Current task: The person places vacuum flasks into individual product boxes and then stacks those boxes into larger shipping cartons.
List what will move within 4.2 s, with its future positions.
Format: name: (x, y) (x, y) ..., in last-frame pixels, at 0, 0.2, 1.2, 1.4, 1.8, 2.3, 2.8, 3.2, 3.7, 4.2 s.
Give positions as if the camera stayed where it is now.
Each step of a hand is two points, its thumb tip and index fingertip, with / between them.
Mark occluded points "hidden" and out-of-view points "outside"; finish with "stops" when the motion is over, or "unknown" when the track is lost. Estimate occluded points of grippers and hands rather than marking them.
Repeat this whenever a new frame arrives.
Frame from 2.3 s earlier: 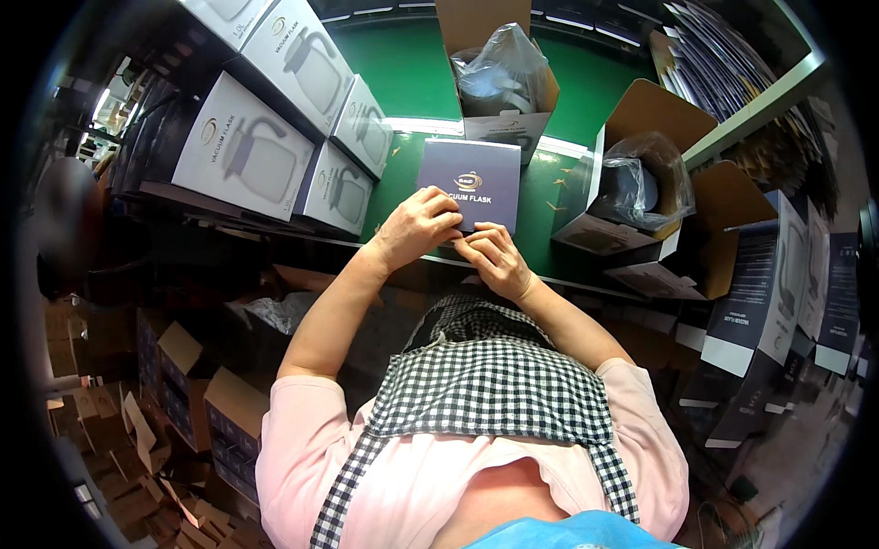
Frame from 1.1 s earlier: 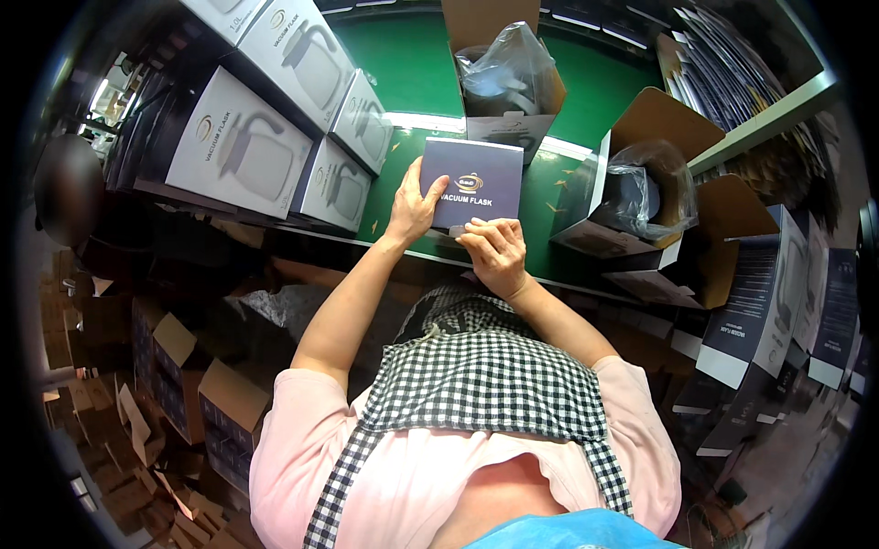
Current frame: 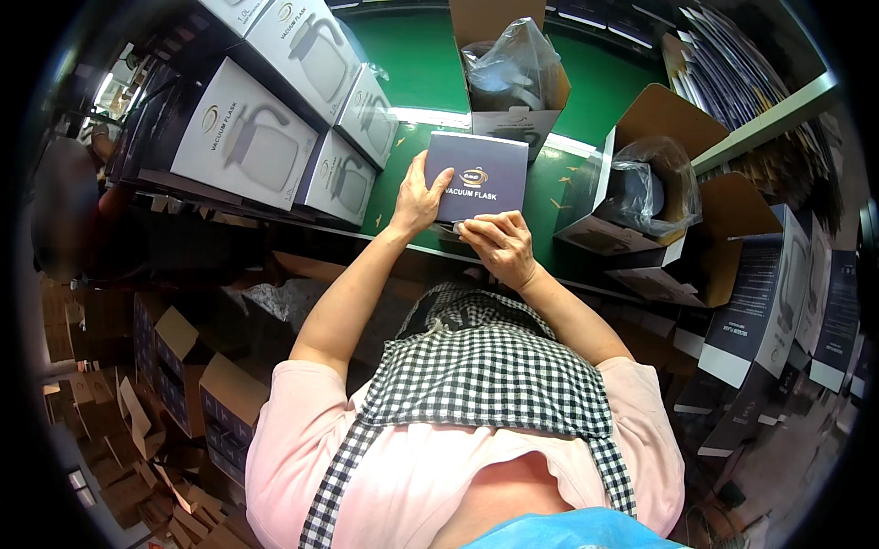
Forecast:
purple vacuum flask box with a yellow scrap: (515, 89) (515, 89) (515, 89) (515, 89) (515, 89) (500, 83) (480, 90) (468, 89) (478, 90) (495, 87)
left hand: (450, 171)/(433, 151) (449, 171)/(432, 152) (468, 157)/(444, 140) (473, 150)/(450, 133) (469, 155)/(447, 139) (487, 91)/(465, 74) (491, 96)/(475, 75) (454, 100)/(458, 84) (447, 118)/(448, 94) (463, 108)/(462, 97)
right hand: (468, 241)/(463, 228) (469, 236)/(464, 221) (475, 216)/(476, 210) (475, 207)/(476, 200) (469, 201)/(481, 193) (537, 90)/(576, 74) (499, 62)/(517, 64) (483, 104)/(491, 84) (488, 132)/(494, 92) (520, 93)/(533, 76)

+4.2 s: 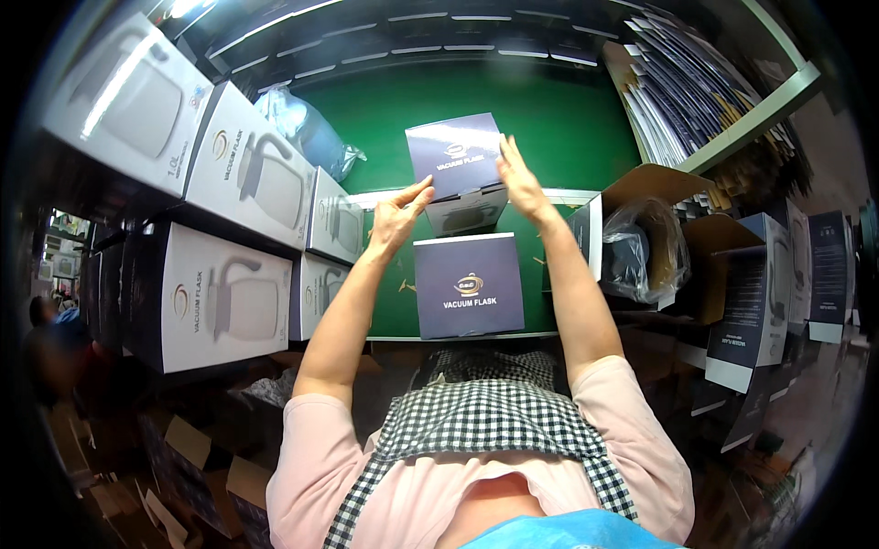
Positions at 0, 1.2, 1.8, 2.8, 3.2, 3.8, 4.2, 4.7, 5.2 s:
purple vacuum flask box: (633, 254) (633, 254) (633, 254) (572, 243) (559, 241) (570, 243) (569, 239) stops
left hand: (430, 198)/(424, 183) (445, 160)/(440, 138) (446, 143)/(441, 123) (542, 234)/(536, 204) (590, 270)/(547, 225) (554, 280)/(551, 224) (544, 275)/(561, 237) (540, 283)/(554, 246) (552, 285)/(552, 248)
right hand: (485, 167)/(492, 141) (470, 192)/(464, 181) (463, 182)/(461, 177) (587, 282)/(630, 240) (595, 210)/(607, 191) (614, 284)/(615, 247) (597, 287)/(607, 258) (593, 293)/(605, 259) (582, 298)/(601, 258)

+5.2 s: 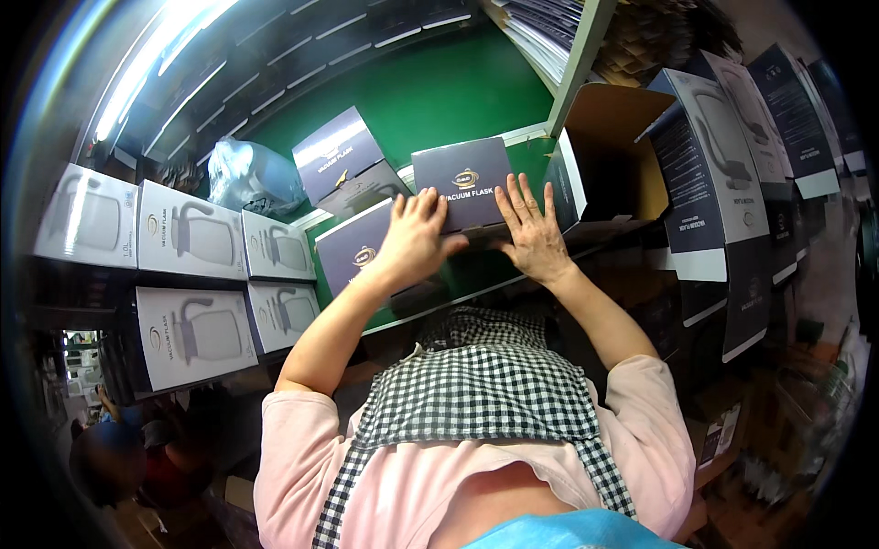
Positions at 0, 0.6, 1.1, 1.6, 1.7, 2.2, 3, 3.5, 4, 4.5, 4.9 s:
purple vacuum flask box: (358, 253) (358, 253) (358, 253) (358, 253) (358, 253) (358, 253) (358, 253) (358, 253) (358, 253) (374, 221) (415, 345)
purple vacuum flask box with a yellow scrap: (343, 162) (343, 162) (343, 162) (343, 162) (343, 162) (343, 162) (343, 162) (343, 162) (343, 162) (365, 151) (386, 239)
purple vacuum flask box: (464, 185) (467, 188) (466, 190) (469, 189) (468, 190) (470, 189) (522, 276) (409, 344) (423, 321) (414, 271) (440, 384)
left hand: (455, 235)/(442, 201) (469, 224)/(471, 214) unknown
right hand: (499, 238)/(494, 191) (482, 246)/(483, 245) (476, 237)/(471, 216) (476, 244)/(476, 228) (476, 244)/(476, 228) (471, 241)/(475, 233) (559, 307)/(564, 261) (454, 366)/(449, 306) (412, 111)/(400, 117) (371, 119)/(372, 129) (340, 268)/(340, 272)

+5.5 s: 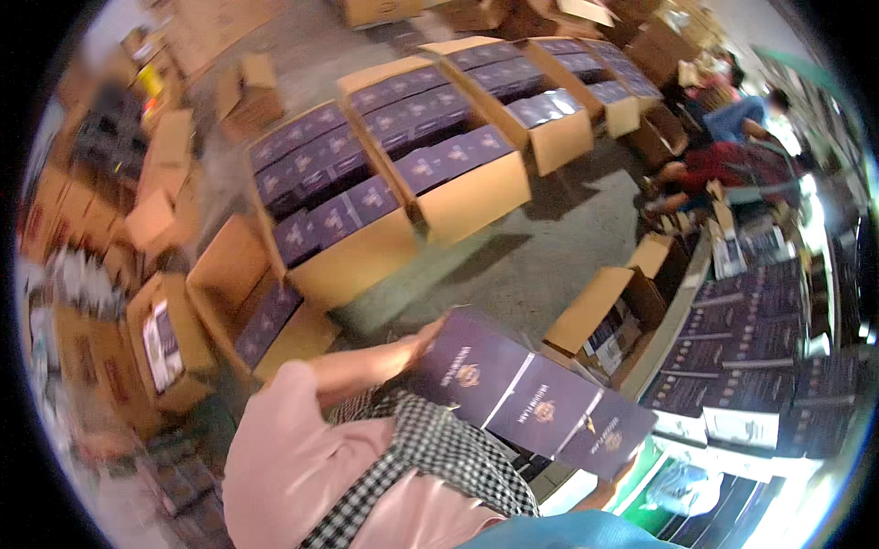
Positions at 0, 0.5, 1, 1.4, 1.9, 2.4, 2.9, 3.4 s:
purple vacuum flask box: (541, 408) (522, 379) (423, 411) (255, 396) (193, 306) (213, 263) (217, 257) (233, 248)
purple vacuum flask box with a yellow scrap: (608, 435) (597, 400) (507, 370) (296, 335) (215, 258) (232, 231) (226, 237) (249, 224)
purple vacuum flask box: (467, 368) (441, 351) (354, 431) (234, 444) (175, 357) (195, 294) (207, 281) (217, 273)
left hand: (466, 311)/(478, 327) (416, 296)/(433, 310) (306, 410)/(336, 408) unknown
right hand: (645, 412)/(634, 399) (633, 380)/(619, 367) (561, 333)/(540, 321) (332, 292)/(320, 300) (241, 225)/(237, 235) (247, 209)/(249, 215) (250, 224)/(250, 215) (261, 238)/(253, 243)

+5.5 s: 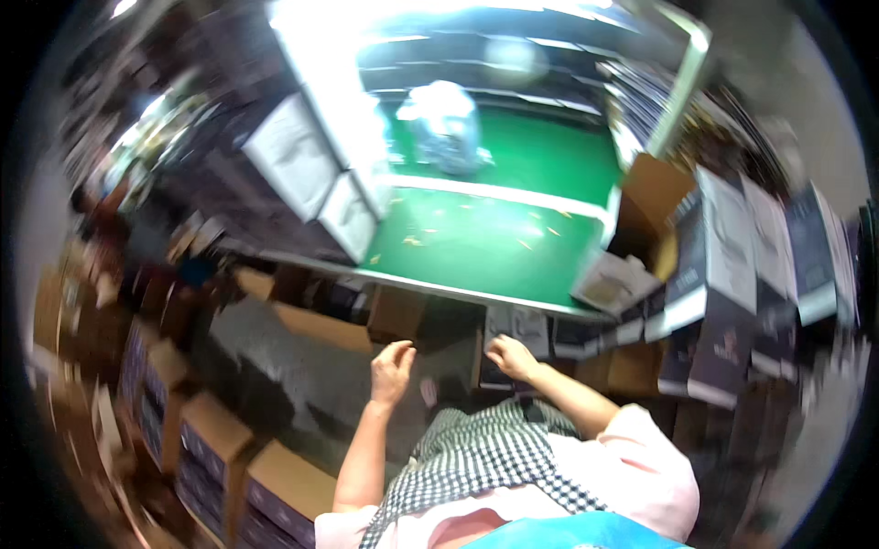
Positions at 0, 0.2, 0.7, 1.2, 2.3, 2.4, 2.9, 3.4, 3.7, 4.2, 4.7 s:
empty open flask box: (635, 247) (635, 247) (628, 237) (617, 216) stops
left hand: (412, 353)/(409, 347) (417, 325)/(416, 318) (427, 293)/(426, 286) (451, 297)/(452, 288) (478, 320)/(478, 312) (474, 336)/(478, 327) (552, 467)/(563, 459) outside outside outside outside
right hand: (489, 357)/(491, 350) (517, 301)/(521, 280) (617, 266)/(618, 261) (618, 236)/(618, 233) (502, 408)/(509, 408) (494, 424)/(503, 423) (527, 529)/(529, 530) outside (547, 546)/(544, 544) outside outside

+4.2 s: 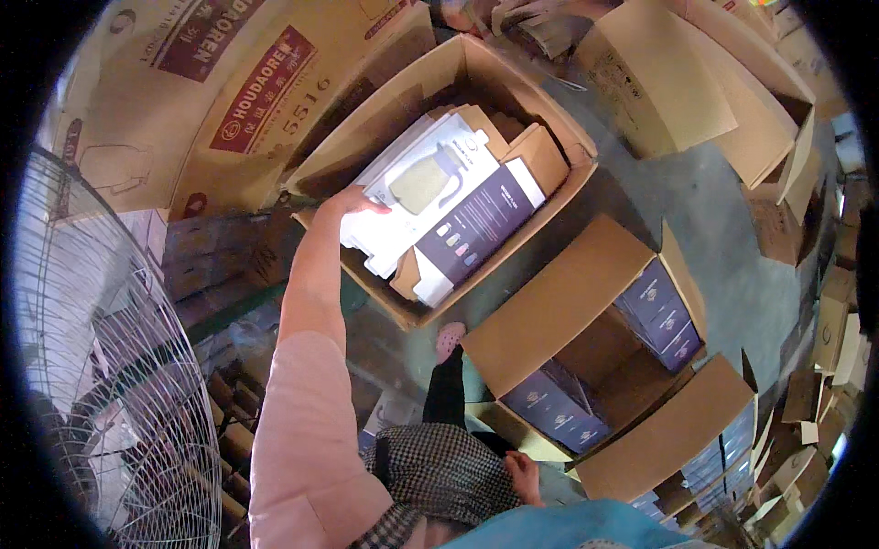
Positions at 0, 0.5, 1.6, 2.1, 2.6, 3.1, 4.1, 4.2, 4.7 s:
stack of flattened flask boxes: (446, 203) (436, 243) outside outside outside outside outside stops
left hand: (387, 221)/(365, 197) (377, 264)/(365, 239) outside outside outside outside outside outside outside
right hand: (508, 459)/(507, 455) (505, 466)/(516, 450) outside outside outside outside outside outside outside

